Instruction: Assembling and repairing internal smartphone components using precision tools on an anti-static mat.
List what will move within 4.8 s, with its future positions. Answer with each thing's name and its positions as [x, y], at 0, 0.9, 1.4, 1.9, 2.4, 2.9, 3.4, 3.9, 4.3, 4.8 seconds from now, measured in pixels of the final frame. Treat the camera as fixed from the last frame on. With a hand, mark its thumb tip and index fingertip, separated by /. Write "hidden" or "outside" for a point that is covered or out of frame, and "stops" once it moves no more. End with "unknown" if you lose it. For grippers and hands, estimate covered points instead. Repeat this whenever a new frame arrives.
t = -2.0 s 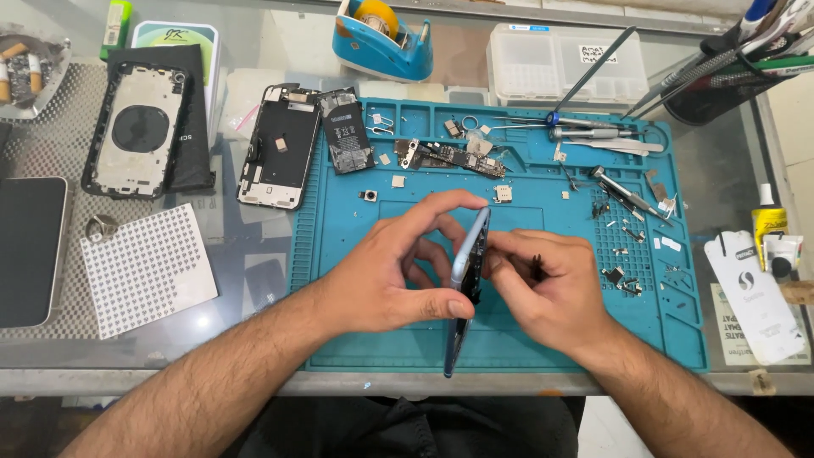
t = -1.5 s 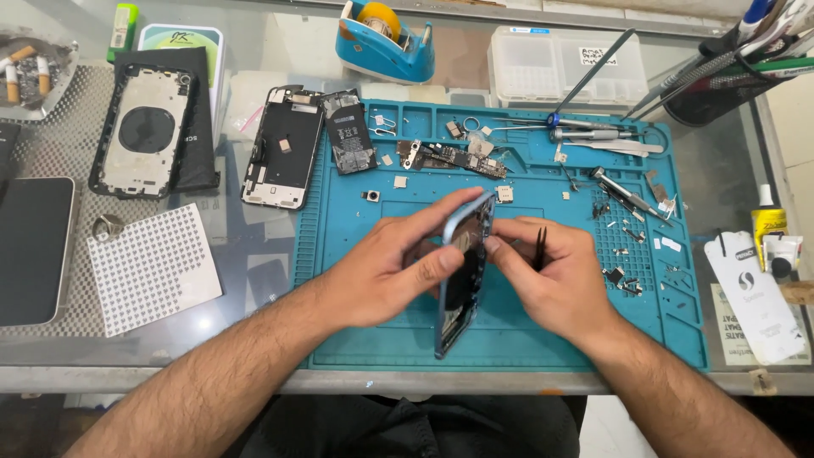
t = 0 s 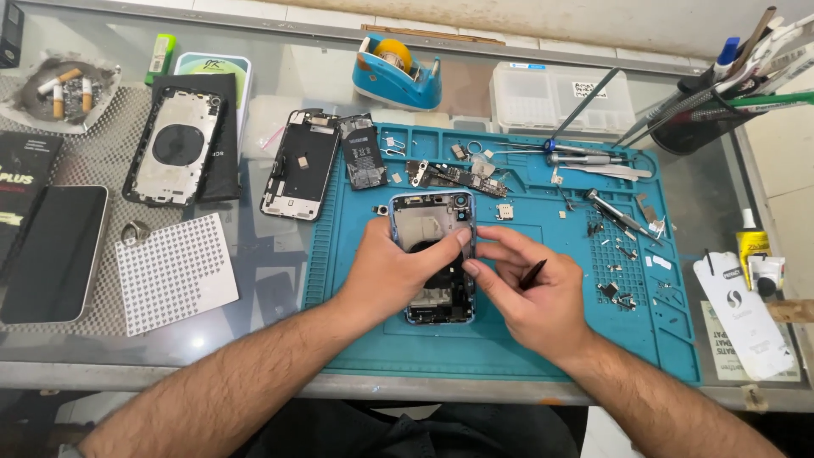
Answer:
blue phone housing: [435, 258] [434, 261] [436, 261] [435, 262] [446, 255] [467, 267] [474, 270] [464, 269] stops
black tweezers: [530, 276] [531, 286] [531, 292] [527, 294] [537, 272] [547, 260] stops
left hand: [464, 238]/[461, 222] [464, 240]/[460, 223] [467, 237]/[461, 219] [466, 238]/[461, 222] [454, 238]/[461, 239] [454, 263]/[458, 284] [456, 260]/[493, 257] [458, 252]/[481, 257] [458, 247]/[480, 241] [457, 253]/[474, 240]
right hand: [475, 265]/[480, 233] [473, 269]/[474, 239] [470, 267]/[475, 236] [466, 268]/[471, 238] [486, 253]/[487, 227] [495, 247]/[490, 226] [504, 241]/[500, 223] stops

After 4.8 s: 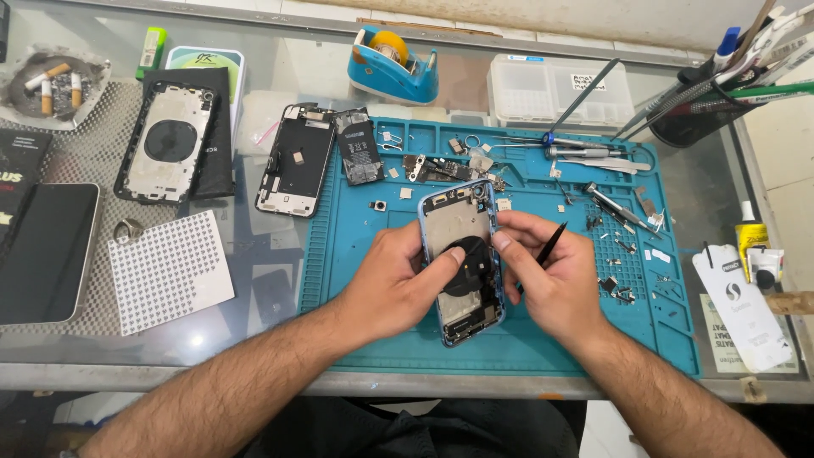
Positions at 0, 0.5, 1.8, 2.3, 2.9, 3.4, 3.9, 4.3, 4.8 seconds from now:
blue phone housing: [462, 262] [450, 241] [438, 235] [459, 247] [436, 272] [419, 286] [432, 278] [429, 283] [395, 275]
black tweezers: [546, 252] [547, 236] [694, 159] [605, 204] [616, 197] [569, 216] [562, 227] [551, 232] [548, 232]
left hand: [455, 249]/[472, 235] [440, 220]/[454, 196] [430, 240]/[450, 193] [442, 256]/[460, 204] [430, 250]/[449, 222] [426, 262]/[431, 247] [439, 326]/[434, 236] [435, 335]/[421, 254] [404, 329]/[369, 280]
right hand: [503, 240]/[496, 219] [501, 235]/[497, 211] [670, 160]/[652, 141] [573, 222]/[568, 208] [597, 214]/[588, 195] [543, 217]/[539, 201] [538, 232]/[540, 209] [528, 240]/[529, 219] [526, 241]/[528, 219]

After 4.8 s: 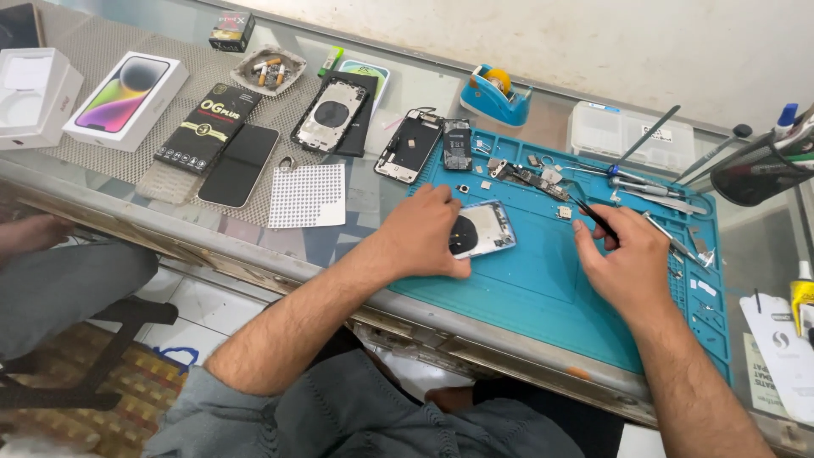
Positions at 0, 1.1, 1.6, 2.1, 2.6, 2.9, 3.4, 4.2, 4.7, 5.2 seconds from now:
blue phone housing: [467, 232] [351, 207] stops
black phone housing: [329, 114] [329, 114] [335, 110] [511, 204] [544, 211] [538, 186] [530, 200] [516, 206] [517, 210] [519, 217]
black tweezers: [598, 220] [591, 221] [598, 220] [657, 237] [651, 233] [636, 234] [609, 227] [541, 251] [544, 257] [544, 260]
left hand: [465, 272]/[446, 231] [347, 193]/[345, 150] [350, 125]/[318, 127] [502, 245]/[511, 170] [528, 234]/[546, 129] [562, 199]/[554, 187] [516, 204]/[531, 176] [495, 219]/[507, 192] [511, 218]/[515, 193] [518, 215]/[522, 196]
right hand: [579, 224]/[583, 209] [573, 226]/[580, 212] [579, 225]/[583, 209] [615, 215]/[606, 214] [610, 219]/[593, 209] [589, 226]/[582, 210] [584, 233]/[586, 203] [532, 259]/[522, 252] [529, 267]/[519, 259] [528, 269]/[517, 259]

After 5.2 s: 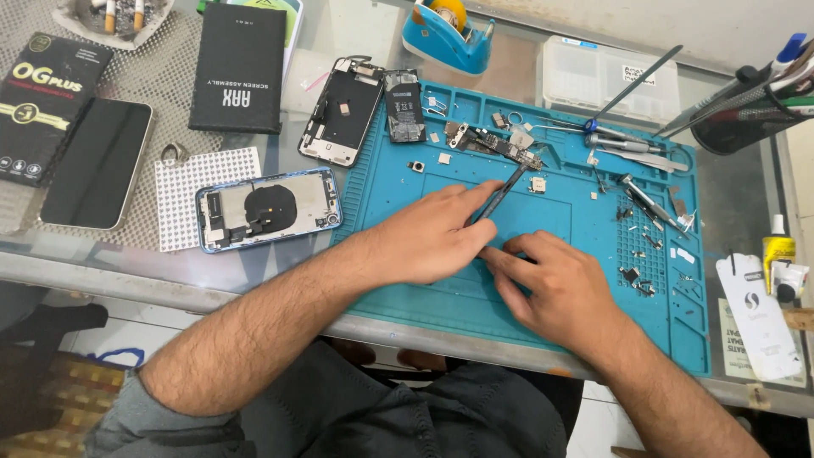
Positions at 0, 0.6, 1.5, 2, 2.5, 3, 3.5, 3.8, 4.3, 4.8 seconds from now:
black phone housing: [486, 214] [492, 218] [474, 220] [482, 230] [476, 232] stops
black tweezers: [516, 254] [516, 256] [514, 257] [517, 268] [518, 268] [515, 266] [516, 269] stops
left hand: [487, 221]/[488, 181] [496, 228]/[497, 180] [475, 236]/[523, 151] [481, 252]/[520, 153] [475, 250]/[524, 167] [472, 248]/[519, 174] stops
right hand: [498, 267]/[484, 255] [497, 271]/[481, 259] [499, 266]/[482, 256] [499, 282]/[480, 269] [499, 275]/[484, 265] [498, 275]/[482, 267] [505, 271]/[480, 272] [509, 272]/[481, 272] [502, 274]/[484, 266] [500, 274]/[489, 260]

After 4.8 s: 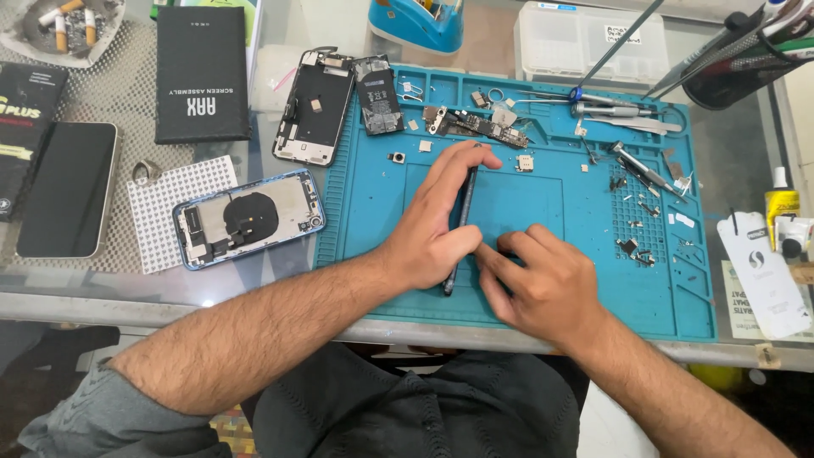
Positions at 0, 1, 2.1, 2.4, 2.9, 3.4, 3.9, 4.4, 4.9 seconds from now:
black tweezers: [511, 257] [505, 262] [506, 262] [509, 261] [510, 265] [508, 268] [508, 265] [592, 205] [643, 212]
right hand: [492, 261]/[479, 247] [510, 267]/[478, 254] [506, 265]/[478, 252] [496, 266]/[480, 249] [491, 270]/[477, 259] [487, 269]/[472, 259] [492, 266]/[474, 266] [579, 210]/[568, 203] [629, 216]/[614, 204]

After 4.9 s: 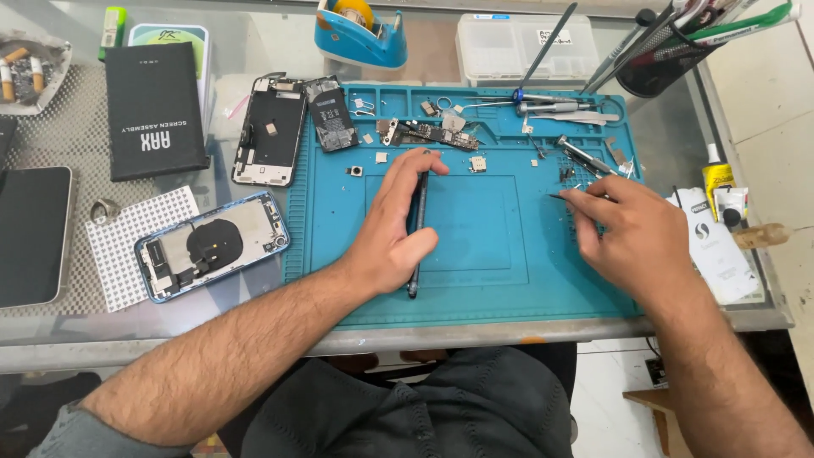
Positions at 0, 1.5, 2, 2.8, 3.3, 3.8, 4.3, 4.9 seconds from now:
black tweezers: [589, 197] [467, 264] [460, 269] [454, 271] [457, 277] [464, 276] stops
right hand: [577, 202]/[563, 193] [447, 272]/[440, 267] [450, 277]/[437, 268] [448, 285]/[434, 268] [443, 278]/[430, 262] [458, 277]/[434, 262] [470, 284]/[435, 261] [460, 280]/[436, 270]

